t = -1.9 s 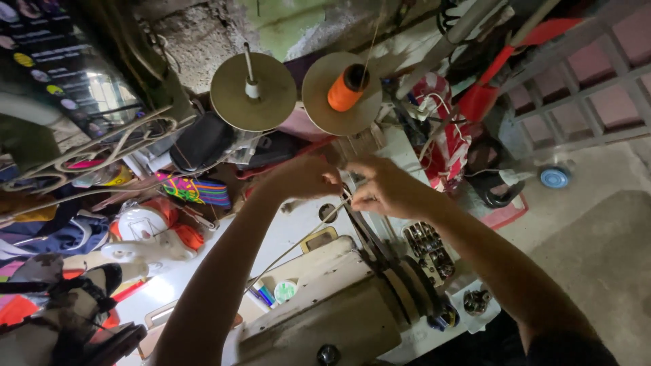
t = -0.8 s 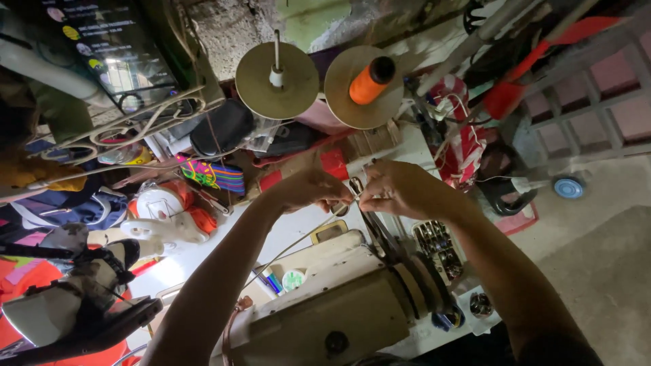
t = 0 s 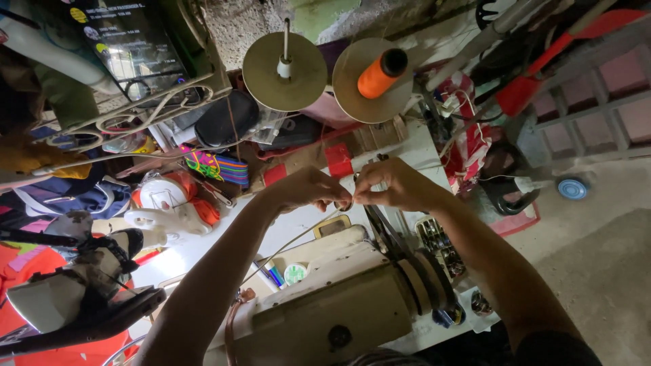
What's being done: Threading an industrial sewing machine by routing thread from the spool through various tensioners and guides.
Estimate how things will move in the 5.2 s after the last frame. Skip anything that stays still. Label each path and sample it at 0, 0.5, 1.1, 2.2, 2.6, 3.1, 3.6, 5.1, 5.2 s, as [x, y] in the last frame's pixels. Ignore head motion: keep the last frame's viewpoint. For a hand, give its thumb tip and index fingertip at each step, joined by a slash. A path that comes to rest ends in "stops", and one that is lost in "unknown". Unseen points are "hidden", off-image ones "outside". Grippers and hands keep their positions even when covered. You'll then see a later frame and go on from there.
orange sewing thread: [352, 199] [355, 194] [368, 189] [376, 176] [366, 179] [362, 195] [331, 197] [359, 161] [358, 161]
left hand: [349, 198]/[351, 197] [353, 200]/[354, 197] [361, 175]/[365, 178] [373, 167]/[379, 181] [360, 151]/[362, 162] [357, 187]/[365, 201] [334, 197]/[328, 197] [359, 165]/[355, 158] [358, 165]/[355, 158]
right hand: [355, 203]/[355, 202] [355, 195]/[356, 194] [376, 196]/[383, 179] [387, 178]/[382, 181] [379, 193]/[375, 190] [374, 201]/[375, 206] [338, 208]/[339, 207] [365, 166]/[361, 164] [364, 164]/[361, 164]

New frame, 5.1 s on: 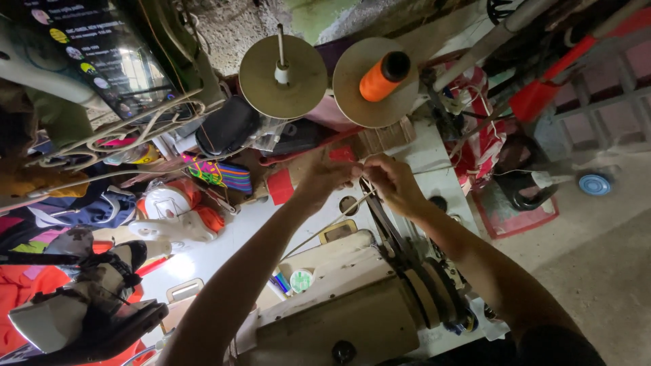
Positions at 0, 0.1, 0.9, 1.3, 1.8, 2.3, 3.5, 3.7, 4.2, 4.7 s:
orange sewing thread: [361, 168] [360, 168] [352, 150] [372, 161] [423, 208] [561, 313] [374, 177] [382, 173] [343, 159] [332, 151]
left hand: [360, 172]/[357, 164] [360, 173]/[357, 164] [329, 149]/[338, 158] [328, 168]/[328, 168] [377, 210]/[375, 202] [479, 249]/[444, 246] [382, 183]/[364, 146] [359, 145]/[356, 154] [307, 146]/[302, 187] [270, 129]/[273, 172]
right hand: [367, 173]/[363, 171] [366, 171]/[363, 170] [368, 155]/[368, 161] [396, 178]/[401, 171] [461, 228]/[454, 231] outside [383, 190]/[392, 180] [392, 193]/[403, 176] [388, 175]/[391, 160] [398, 173]/[393, 170]

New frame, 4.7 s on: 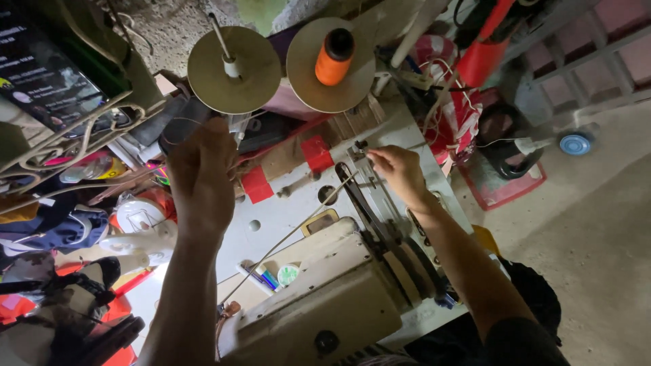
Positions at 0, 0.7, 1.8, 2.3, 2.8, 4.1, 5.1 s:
orange sewing thread: [295, 140] [270, 170] hidden hidden hidden [256, 118] [390, 356]
left hand: [212, 124]/[222, 169] [95, 166]/[149, 189] unknown
right hand: [373, 156]/[367, 153] [359, 165]/[368, 158] [372, 179]/[373, 178] [389, 177]/[393, 179] [400, 156]/[416, 159] [411, 161]/[416, 155] outside

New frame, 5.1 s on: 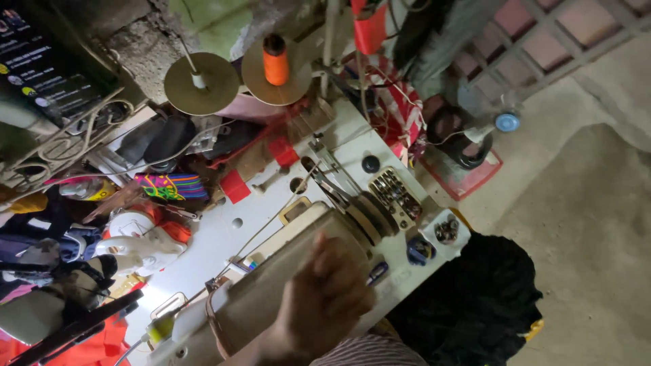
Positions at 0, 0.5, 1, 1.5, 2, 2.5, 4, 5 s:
orange sewing thread: [317, 208] [390, 199] [368, 166] [322, 130] [313, 143] [311, 138] [302, 94] [310, 105]
left hand: [324, 237]/[322, 276] [430, 292]/[426, 310] [369, 193]/[360, 194] [313, 127]/[306, 128] [302, 135]/[298, 138] [306, 130]/[302, 136] [317, 131]/[319, 135] [310, 138]/[313, 134]
right hand: [607, 311]/[576, 287] [487, 303]/[453, 247] [382, 176]/[378, 181] [332, 135]/[331, 133] [321, 146]/[321, 148] [317, 138]/[319, 142] [328, 126]/[325, 131] [320, 134]/[319, 141]

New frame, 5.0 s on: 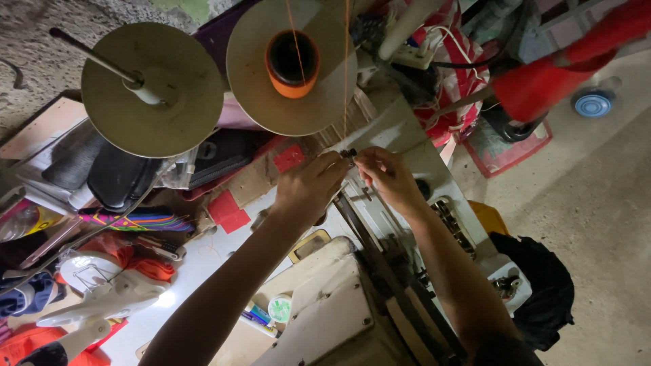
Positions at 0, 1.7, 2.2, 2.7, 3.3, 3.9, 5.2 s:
orange sewing thread: [346, 112] [524, 275] outside [499, 315] outside outside outside
blue thread snips: [397, 336] [397, 336] [397, 336] [389, 349] outside hidden outside
left hand: [344, 173]/[348, 165] outside/[511, 342] [452, 287]/[444, 273] [510, 342]/[495, 322] outside outside outside
right hand: [358, 160]/[355, 167] [511, 267]/[498, 265] outside outside/[411, 362] outside outside outside

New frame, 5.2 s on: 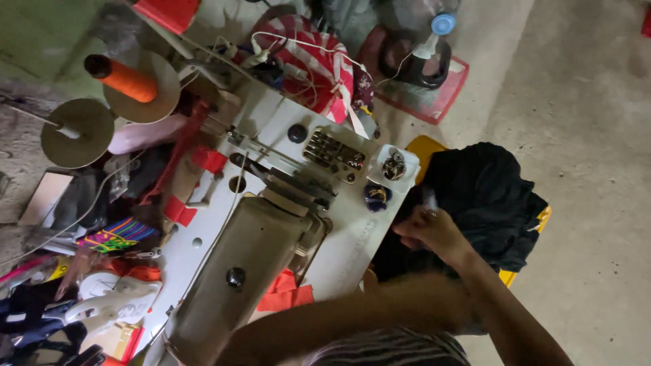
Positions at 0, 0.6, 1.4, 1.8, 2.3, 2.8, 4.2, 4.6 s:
orange sewing thread: [381, 222] [320, 168] hidden hidden hidden [351, 158] [291, 174] [291, 174]
blue thread snips: [429, 203] hidden hidden hidden hidden [312, 214] hidden hidden
left hand: [501, 308]/[514, 302] [357, 199]/[357, 201] [365, 192]/[357, 192] [347, 187]/[353, 185] [354, 192]/[356, 193] [334, 153]/[336, 154] [348, 213]/[353, 216] [352, 209]/[353, 212]
right hand: [407, 219]/[411, 229] [454, 257]/[449, 254] [374, 207]/[400, 214] [331, 242]/[326, 230] [364, 186]/[365, 178] [366, 168]/[365, 163] [308, 155]/[319, 156] [311, 156]/[308, 149]

